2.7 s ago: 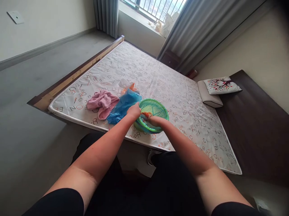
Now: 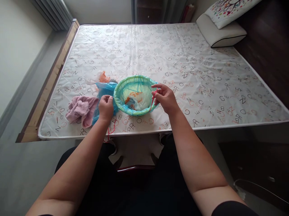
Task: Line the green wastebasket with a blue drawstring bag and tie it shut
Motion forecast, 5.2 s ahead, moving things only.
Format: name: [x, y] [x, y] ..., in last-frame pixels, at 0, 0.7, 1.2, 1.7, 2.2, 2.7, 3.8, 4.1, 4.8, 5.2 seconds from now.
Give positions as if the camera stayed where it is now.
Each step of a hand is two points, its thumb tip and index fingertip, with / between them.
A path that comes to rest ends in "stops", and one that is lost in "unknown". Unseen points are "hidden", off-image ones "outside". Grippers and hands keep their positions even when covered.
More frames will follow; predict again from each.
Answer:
green plastic wastebasket: [135, 97] [135, 97] [135, 97] [135, 97] [135, 97] [132, 113] [130, 111] [132, 110] [138, 110] [139, 110]
blue bag with red drawstring: [135, 96] [134, 96] [132, 96] [132, 95] [134, 96] [132, 113] [131, 111] [132, 110] [137, 110] [138, 110]
left hand: [114, 97]/[112, 98] [137, 105]/[133, 107] [127, 101]/[122, 104] [134, 110]/[129, 111] [127, 107]/[125, 113] [112, 106]/[108, 114] [113, 105]/[108, 111] [115, 105]/[109, 111] [120, 108]/[114, 112] [121, 108]/[115, 113]
right hand: [151, 92]/[152, 87] [147, 95]/[150, 94] [152, 92]/[156, 91] [155, 89]/[156, 86] [159, 94]/[160, 92] [149, 105]/[150, 104] [151, 101]/[152, 98] [155, 96]/[154, 97] [159, 86]/[161, 86] [158, 95]/[155, 94]

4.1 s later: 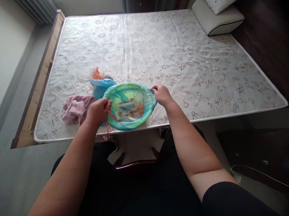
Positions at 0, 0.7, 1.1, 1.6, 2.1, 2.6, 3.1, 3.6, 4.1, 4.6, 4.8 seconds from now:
green plastic wastebasket: [129, 106] [135, 106] [136, 106] [137, 106] [139, 107] [142, 104] [144, 102] [139, 98] stops
blue bag with red drawstring: [130, 106] [135, 106] [136, 106] [137, 106] [140, 107] [142, 103] [143, 101] [142, 98] [135, 93] stops
left hand: [111, 103]/[105, 109] [117, 105]/[111, 110] [117, 105]/[111, 110] [118, 105]/[112, 111] [124, 108]/[118, 114] [129, 109]/[124, 115] [127, 104]/[122, 110] [123, 99]/[120, 105] [93, 81]/[93, 80] [103, 86]/[105, 88] [112, 89]/[115, 88]
right hand: [152, 90]/[151, 92] [157, 80]/[158, 79] [156, 89]/[152, 88] [157, 84]/[154, 83] [154, 80]/[155, 82] [150, 73]/[150, 71] [151, 75]/[152, 75] [154, 71]/[155, 74] [166, 69]/[164, 71] [147, 78]/[153, 77] [144, 80]/[150, 81]

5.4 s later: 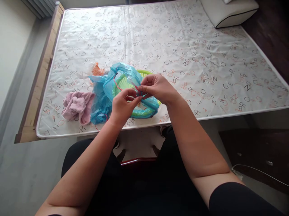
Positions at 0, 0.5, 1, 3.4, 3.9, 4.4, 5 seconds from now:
blue bag with red drawstring: [130, 90] [137, 91] [135, 93] [134, 98] [135, 94] [139, 93] [138, 102]
left hand: [143, 97]/[137, 96] [115, 79]/[114, 83] [86, 76]/[84, 77] unknown
right hand: [135, 89]/[141, 88] [155, 64]/[159, 72] [161, 75]/[164, 77] [141, 84]/[137, 79] [120, 105]/[117, 98] [140, 95]/[135, 93] [130, 84]/[127, 86]

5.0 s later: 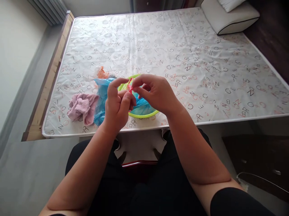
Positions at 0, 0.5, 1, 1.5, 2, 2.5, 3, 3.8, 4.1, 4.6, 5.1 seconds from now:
blue bag with red drawstring: [141, 105] [140, 98] [139, 97] [139, 103] [140, 102] [140, 97] [139, 99] [141, 103] [141, 101] [140, 101] [142, 103]
left hand: [131, 93]/[130, 82] [121, 78]/[118, 78] [120, 78]/[119, 76] [129, 80]/[132, 83] [127, 84]/[127, 83] [77, 71]/[98, 82] [74, 75]/[90, 84] [130, 89]/[128, 109] [143, 107]/[136, 113] [133, 95]/[137, 97] [151, 105]/[150, 106]
right hand: [134, 88]/[131, 90] [163, 64]/[163, 68] [160, 61]/[166, 63] [133, 78]/[138, 81] [123, 94]/[128, 95] [161, 63]/[158, 76] [182, 58]/[169, 64] [135, 100]/[133, 100] [137, 102]/[137, 103] [142, 74]/[141, 81] [134, 87]/[123, 85]

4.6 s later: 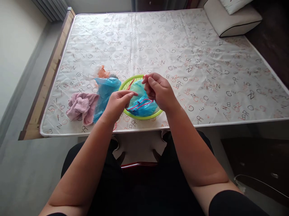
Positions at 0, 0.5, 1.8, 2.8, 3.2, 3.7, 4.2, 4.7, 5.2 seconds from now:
left hand: [135, 96]/[138, 98] [153, 107]/[151, 108] [137, 88]/[131, 94] [141, 100]/[137, 99] [137, 98]/[135, 97] [137, 95]/[135, 96] [137, 96]/[134, 95] [133, 92]/[134, 92] [124, 85]/[127, 89]
right hand: [145, 75]/[144, 83] [136, 88]/[126, 86] [130, 107]/[136, 105] [135, 102]/[135, 103] [134, 102]/[136, 101] [136, 94]/[138, 95] [136, 93]/[140, 93] [140, 86]/[145, 86] [153, 81]/[158, 79]

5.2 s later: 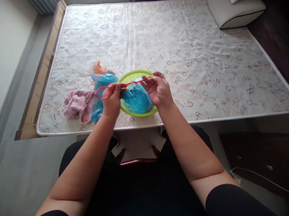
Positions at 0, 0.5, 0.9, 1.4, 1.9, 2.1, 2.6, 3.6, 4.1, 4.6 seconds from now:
blue bag with red drawstring: [138, 98] [139, 94] [141, 94] [142, 95] [141, 95] [138, 98] [143, 90] [135, 97] [134, 99] [133, 91]
left hand: [120, 81]/[123, 86] [101, 74]/[107, 85] [109, 76]/[112, 86] [96, 74]/[100, 84] [100, 75]/[102, 73] [115, 77]/[118, 73] [126, 87]/[125, 81] [85, 76]/[101, 76] [45, 66]/[55, 59] [122, 98]/[117, 91]
right hand: [150, 77]/[156, 74] [161, 69]/[164, 67] [170, 66]/[172, 68] [183, 64]/[183, 67] [164, 68]/[167, 64] [136, 75]/[138, 71] [123, 101]/[121, 103] [135, 106]/[132, 84] [138, 112]/[139, 113] [141, 87]/[139, 89]

